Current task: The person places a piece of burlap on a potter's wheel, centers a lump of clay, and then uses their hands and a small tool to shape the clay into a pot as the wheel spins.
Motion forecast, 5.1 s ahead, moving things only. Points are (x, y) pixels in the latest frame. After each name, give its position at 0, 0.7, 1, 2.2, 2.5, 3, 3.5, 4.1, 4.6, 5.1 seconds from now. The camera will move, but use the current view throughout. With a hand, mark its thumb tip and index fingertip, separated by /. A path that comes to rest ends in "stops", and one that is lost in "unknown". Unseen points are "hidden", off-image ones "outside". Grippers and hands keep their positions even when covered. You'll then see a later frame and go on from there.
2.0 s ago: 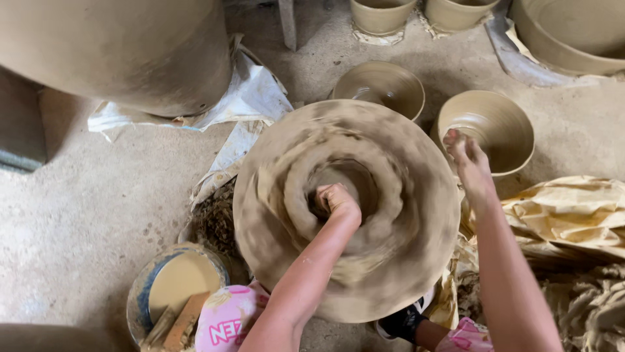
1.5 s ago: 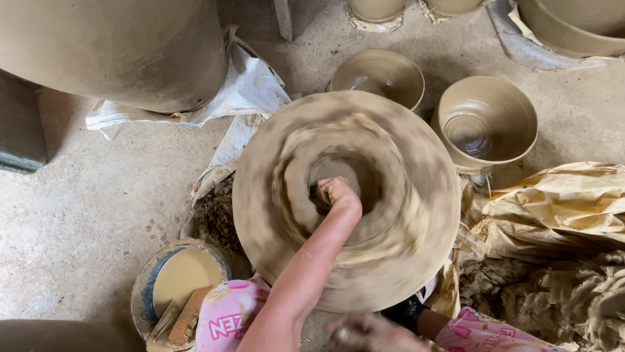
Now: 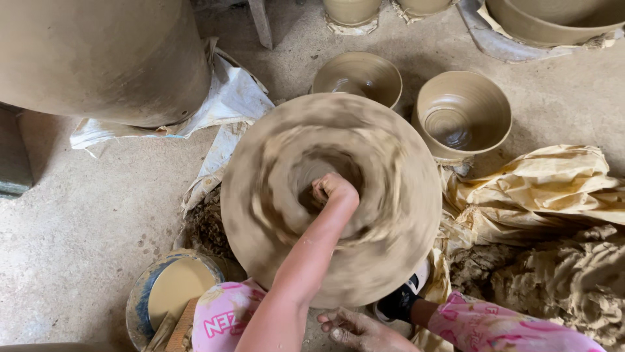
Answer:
round potter's wheel: (331, 200) (305, 266) (305, 266) (328, 190) (331, 188) (317, 205) (330, 206) stops
thick-rimmed wet clay pot: (330, 183) (329, 169) (329, 169) (329, 169) (329, 169) (329, 169) (331, 178) stops
left hand: (321, 197)/(320, 195) outside outside (188, 259)/(193, 258) (179, 263)/(185, 262) (135, 212)/(146, 216) (287, 176)/(294, 191) (284, 181)/(292, 199) (288, 188)/(298, 202) (307, 197)/(311, 202)
right hand: (333, 334)/(322, 321) outside outside (424, 144)/(441, 143) (399, 236)/(400, 233) (375, 275)/(364, 244) (399, 215)/(391, 190) (404, 215)/(397, 189) (406, 216)/(399, 190) (409, 218)/(402, 193)

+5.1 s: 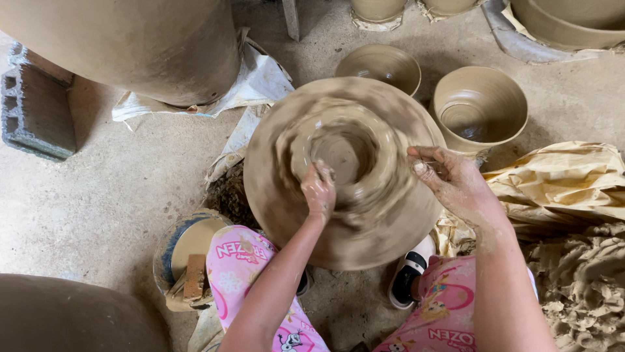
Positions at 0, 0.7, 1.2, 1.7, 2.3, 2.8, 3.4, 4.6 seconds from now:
left hand: (326, 163)/(329, 169) (350, 114)/(336, 110) (313, 118)/(312, 129) (319, 123)/(307, 130) (311, 122)/(305, 130) (311, 127)/(306, 132) stops
right hand: (415, 171)/(410, 152) (421, 131)/(427, 121) (390, 219)/(389, 226) (444, 111)/(439, 121) (418, 118)/(424, 112) (380, 226)/(376, 220) (391, 235)/(392, 237) (440, 130)/(440, 133)

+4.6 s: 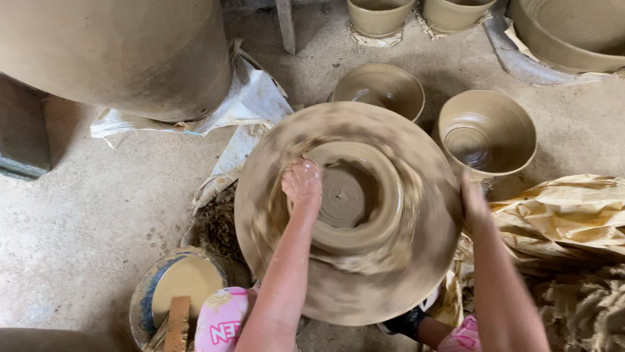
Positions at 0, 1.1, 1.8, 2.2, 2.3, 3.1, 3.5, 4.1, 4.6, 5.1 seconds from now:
left hand: (308, 162)/(302, 169) (311, 162)/(306, 171) (318, 159)/(293, 168) (317, 160)/(300, 170) (318, 158)/(303, 164) (322, 176)/(305, 158) (323, 176)/(303, 155) (321, 181)/(304, 159) (317, 181)/(306, 161) (317, 178)/(304, 155)
right hand: (454, 175)/(452, 174) (382, 257)/(378, 246) (394, 238)/(403, 224) (417, 272)/(424, 269) (381, 313)/(380, 302) (369, 293)/(361, 298) (465, 169)/(453, 182) (456, 158)/(453, 161) (402, 226)/(407, 206) (359, 331)/(353, 323)

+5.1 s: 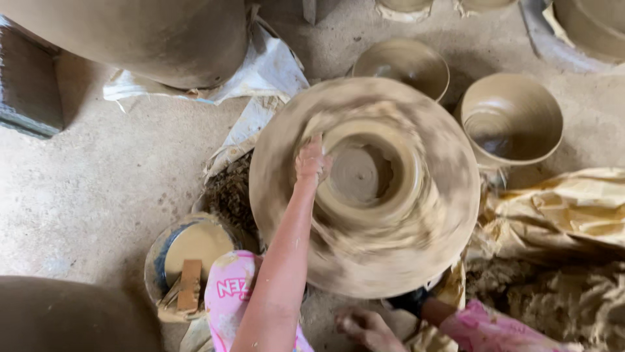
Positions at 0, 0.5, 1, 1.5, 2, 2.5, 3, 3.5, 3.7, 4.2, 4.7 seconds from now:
thick-rimmed wet clay pot: (366, 171) (363, 170) (359, 173) (364, 169) (361, 171) (359, 176) (360, 166) (357, 166) (347, 169) (350, 167) (344, 164)
left hand: (327, 153)/(315, 130) (327, 156)/(314, 132) (327, 161)/(316, 135) (325, 159)/(318, 133) (321, 150)/(315, 142) (320, 155)/(315, 144) (314, 142)/(319, 157) (322, 180)/(342, 153) (324, 191)/(335, 166) (337, 189)/(332, 171) (339, 188)/(331, 170)
right hand: (363, 304)/(357, 295) (470, 185)/(468, 199) (438, 164)/(437, 152) (354, 304)/(351, 295) (460, 208)/(450, 228) (454, 144)/(460, 132) (371, 318)/(358, 302) (456, 238)/(458, 214) (450, 231)/(456, 210) (456, 227)/(461, 205) (462, 228)/(465, 206)

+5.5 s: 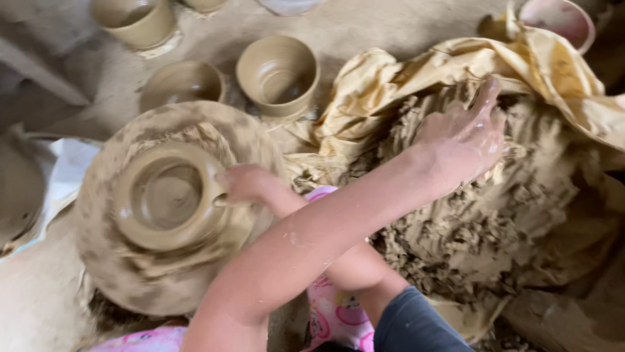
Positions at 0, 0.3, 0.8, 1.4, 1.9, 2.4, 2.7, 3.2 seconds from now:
round potter's wheel: (181, 207) (181, 207) (181, 207) (181, 207) (181, 207) (181, 207) (188, 208) (198, 203)
thick-rimmed wet clay pot: (170, 196) (169, 193) (178, 196) (169, 197) (168, 198) (142, 206) stops
left hand: (478, 145)/(497, 126) (494, 158)/(525, 150) (548, 182)/(535, 187) (452, 206)/(481, 185) (416, 178)/(437, 159) (180, 156)/(176, 134) outside (119, 330)/(125, 329)
right hand: (215, 207)/(222, 185) (213, 203)/(219, 178) (215, 210)/(218, 188) (218, 213)/(220, 187) (214, 214)/(214, 184) (220, 207)/(218, 180) (245, 189)/(239, 168) (241, 181)/(240, 161)

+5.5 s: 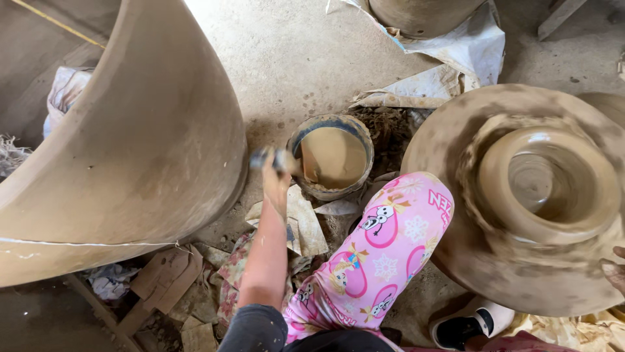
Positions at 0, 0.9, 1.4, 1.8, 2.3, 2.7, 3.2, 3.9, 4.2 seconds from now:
round potter's wheel: (520, 200) (532, 216) (525, 208) stops
clay-soaked dark cloth: (273, 160) (339, 161) (340, 162) (340, 163) (351, 127) (348, 134) (345, 141) (370, 118) (395, 82)
left hand: (273, 146)/(278, 143) (342, 158)/(340, 157) (346, 157)/(343, 159) (345, 153)/(344, 151) (349, 131)/(346, 102) (347, 150)/(354, 144) (351, 153)/(354, 150) (353, 162)/(361, 154) (348, 146)/(351, 130)
right hand: (594, 267)/(609, 261) (619, 270)/outside (437, 158)/(446, 131) (357, 142)/(365, 125) (356, 141)/(357, 96) (342, 130)/(339, 116) (350, 135)/(343, 122) (380, 91)/(385, 78) (419, 43)/(427, 29)

